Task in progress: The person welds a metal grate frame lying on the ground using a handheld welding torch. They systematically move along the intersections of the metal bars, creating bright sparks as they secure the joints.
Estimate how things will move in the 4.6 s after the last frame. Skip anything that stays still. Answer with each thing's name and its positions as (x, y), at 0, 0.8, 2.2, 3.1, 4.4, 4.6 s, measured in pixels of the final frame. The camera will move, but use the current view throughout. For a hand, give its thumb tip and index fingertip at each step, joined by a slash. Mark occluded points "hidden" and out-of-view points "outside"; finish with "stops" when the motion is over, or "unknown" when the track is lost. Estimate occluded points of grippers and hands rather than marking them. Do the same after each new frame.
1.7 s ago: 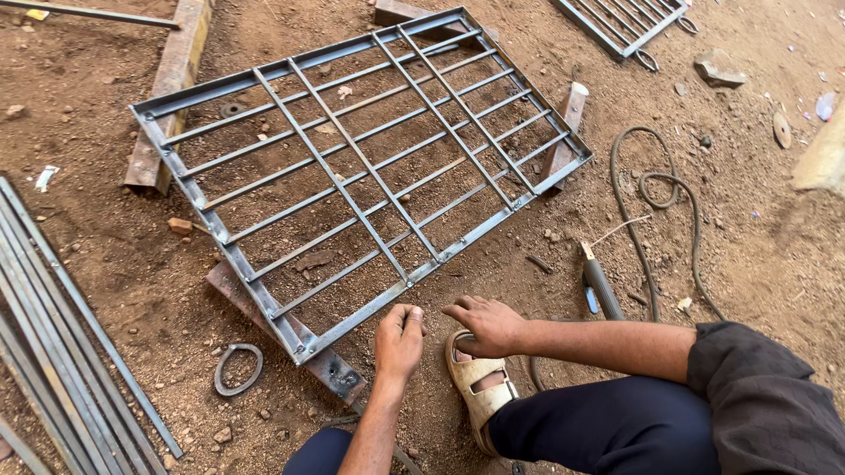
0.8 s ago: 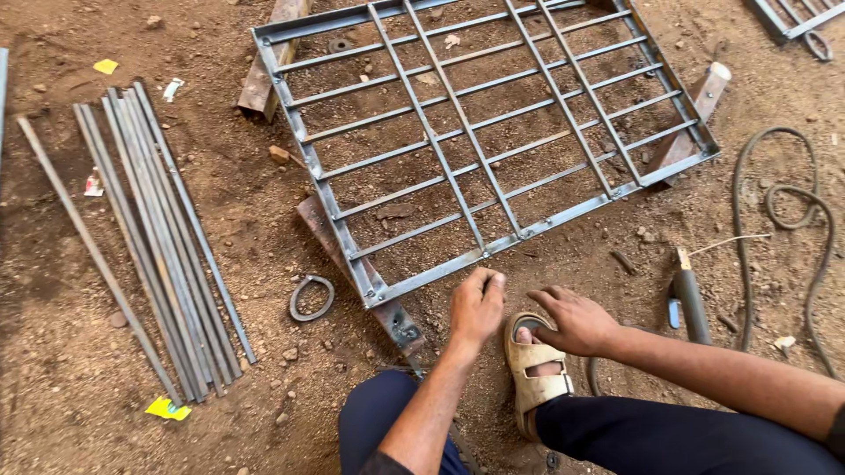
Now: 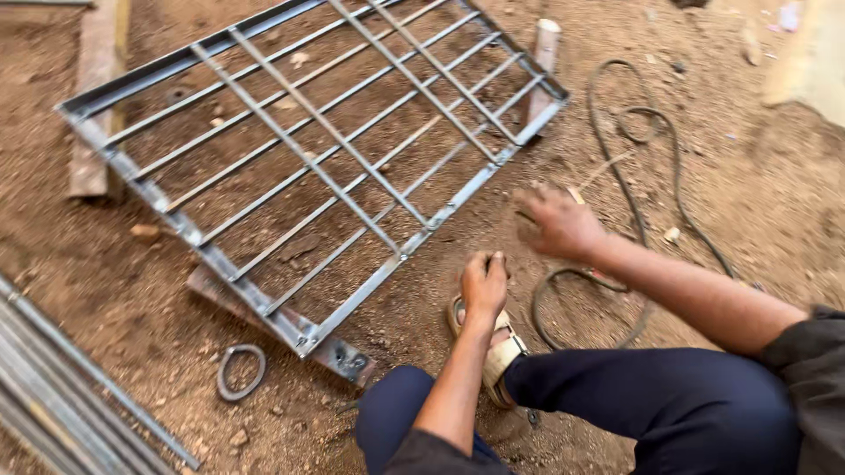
metal ring: (240, 372) (240, 372) (240, 372) (240, 372) (257, 361) (399, 291)
welding torch (electrode holder with rod and cable): (622, 226) (622, 226) (587, 225) (578, 210) stops
left hand: (499, 251)/(499, 261) (415, 198)/(412, 198) (407, 278)/(374, 246) (395, 283)/(369, 256) (235, 367)/(244, 359) (374, 290)/(379, 292)
right hand: (518, 232)/(518, 189) (591, 121)/(604, 75) (573, 235)/(586, 215) (522, 241)/(521, 211) (461, 264)/(443, 234) (439, 259)/(409, 236)

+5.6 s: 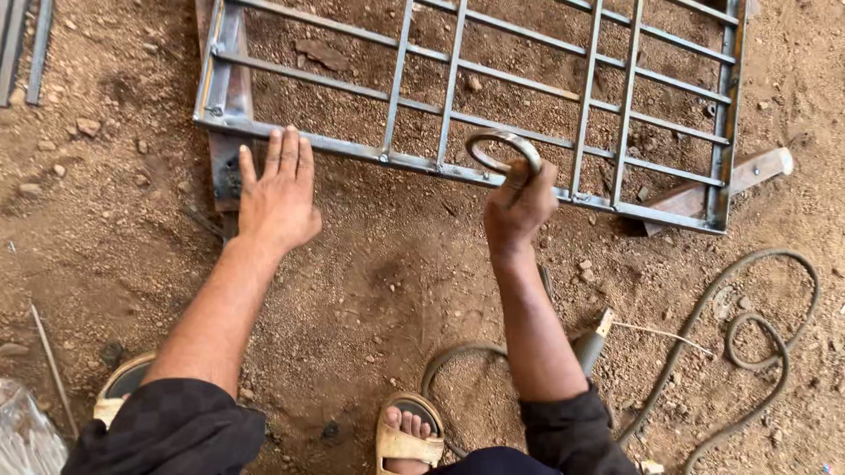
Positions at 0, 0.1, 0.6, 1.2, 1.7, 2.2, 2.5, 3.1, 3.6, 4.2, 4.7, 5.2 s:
metal ring: (503, 156) (464, 153) (463, 148) (504, 154) (595, 163) (693, 205) (662, 201) (653, 198) (685, 222) (646, 220) (617, 223) (701, 219)
left hand: (308, 209)/(302, 139) (309, 208)/(304, 137) (311, 209)/(306, 140) (310, 208)/(299, 140) (313, 211)/(300, 140) (323, 211)/(310, 138) (316, 213)/(307, 142) (315, 212)/(308, 142) (312, 210)/(309, 145) (319, 184)/(303, 144) (401, 66)/(367, 11) (407, 59)/(384, 26)
right hand: (506, 157)/(501, 152) (490, 143)/(493, 156) (486, 155)/(493, 158) (502, 167)/(500, 163) (605, 184)/(580, 188) (688, 219)/(680, 219) (650, 208)/(647, 210) (649, 208)/(645, 209) (682, 220)/(673, 220) (645, 227)/(665, 221) (619, 235)/(625, 247) (703, 236)/(710, 256)

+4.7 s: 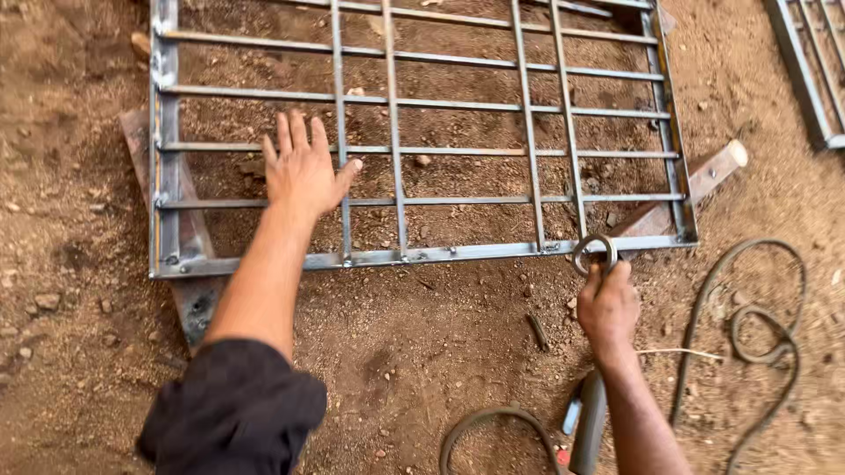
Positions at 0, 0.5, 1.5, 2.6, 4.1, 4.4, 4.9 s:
metal ring: (594, 256) (655, 261) outside outside outside outside (531, 194)
left hand: (360, 157)/(318, 113) (364, 147)/(337, 116) (357, 180)/(302, 199) (361, 204)/(311, 208) (342, 220)/(290, 233) (339, 226)/(286, 237) (338, 197)/(287, 213)
right hand: (599, 267)/(607, 276) (674, 281)/(685, 295) outside outside outside outside/(585, 5) (528, 162)/(538, 166)

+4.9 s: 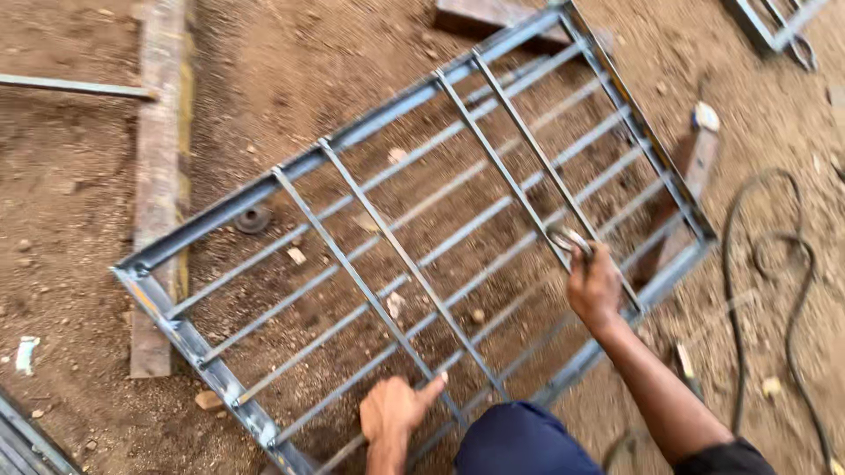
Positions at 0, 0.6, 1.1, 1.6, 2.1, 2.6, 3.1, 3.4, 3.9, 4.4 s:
metal ring: (570, 245) outside stops
welding torch (electrode holder with rod and cable): hidden (694, 396) (668, 387) (658, 385) outside outside outside outside outside outside
left hand: (446, 382)/(405, 408) (414, 356)/(366, 367) (413, 372)/(361, 377) (426, 382)/(369, 400) (435, 374)/(389, 411) (435, 367)/(392, 400) (428, 389)/(375, 385) outside/(378, 448) (408, 467)/(378, 463) (392, 465)/(372, 468)
right hand: (576, 251)/(585, 249) (653, 411)/(676, 398) (666, 412)/(694, 402) (647, 417)/(682, 399) outside outside outside outside outside/(681, 471) outside/(667, 462)

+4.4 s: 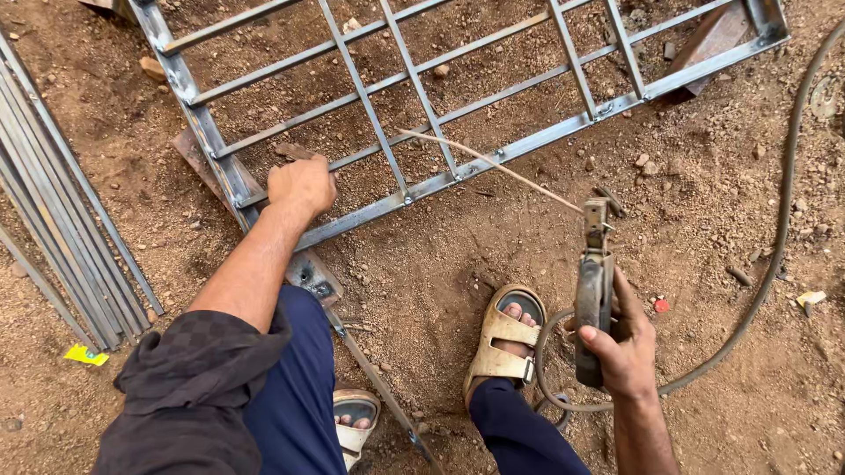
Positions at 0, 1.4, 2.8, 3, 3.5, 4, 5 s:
welding torch (electrode holder with rod and cable): (594, 290) (594, 279) (645, 250) (636, 249) (639, 249) (643, 245) (687, 246)
right hand: (584, 327)/(613, 266) (594, 316)/(605, 254) (644, 280)/(661, 220) (636, 279)/(648, 223) (644, 278)/(651, 224) (648, 276)/(655, 220) (686, 275)/(705, 217)

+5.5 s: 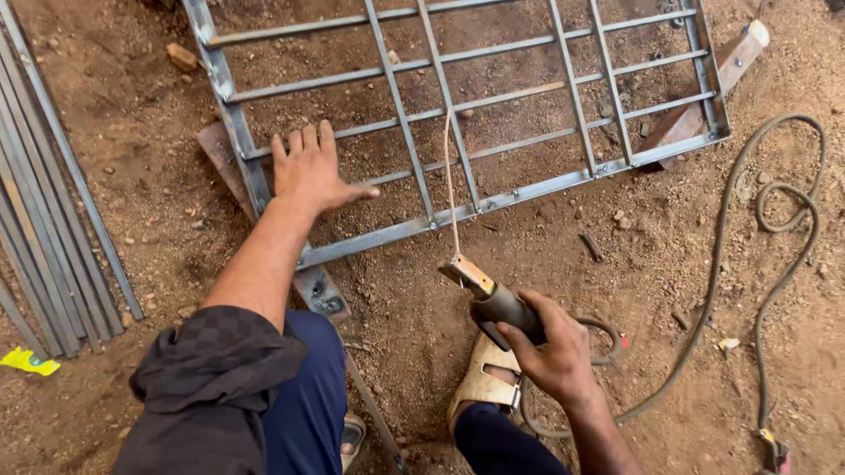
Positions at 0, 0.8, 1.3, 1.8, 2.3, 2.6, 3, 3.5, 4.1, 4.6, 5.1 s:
welding torch (electrode holder with rod and cable): (496, 305) (491, 298) (487, 295) (483, 295) (481, 296) (479, 297) (479, 315) (465, 311) (460, 300) stops
left hand: (378, 198)/(320, 121) (389, 188)/(332, 138) (392, 188)/(335, 134) (392, 188)/(334, 132) (392, 187)/(337, 131) (395, 189)/(338, 133) (351, 148)/(331, 146) (350, 149)/(336, 152) (349, 154)/(334, 147) stops
right hand: (507, 330)/(529, 296) (494, 320)/(513, 288) (487, 317)/(506, 286) (481, 319)/(504, 288) (478, 320)/(501, 291) (477, 319)/(499, 289) (480, 337)/(499, 304) (468, 335)/(488, 300) (462, 326)/(479, 291) stops

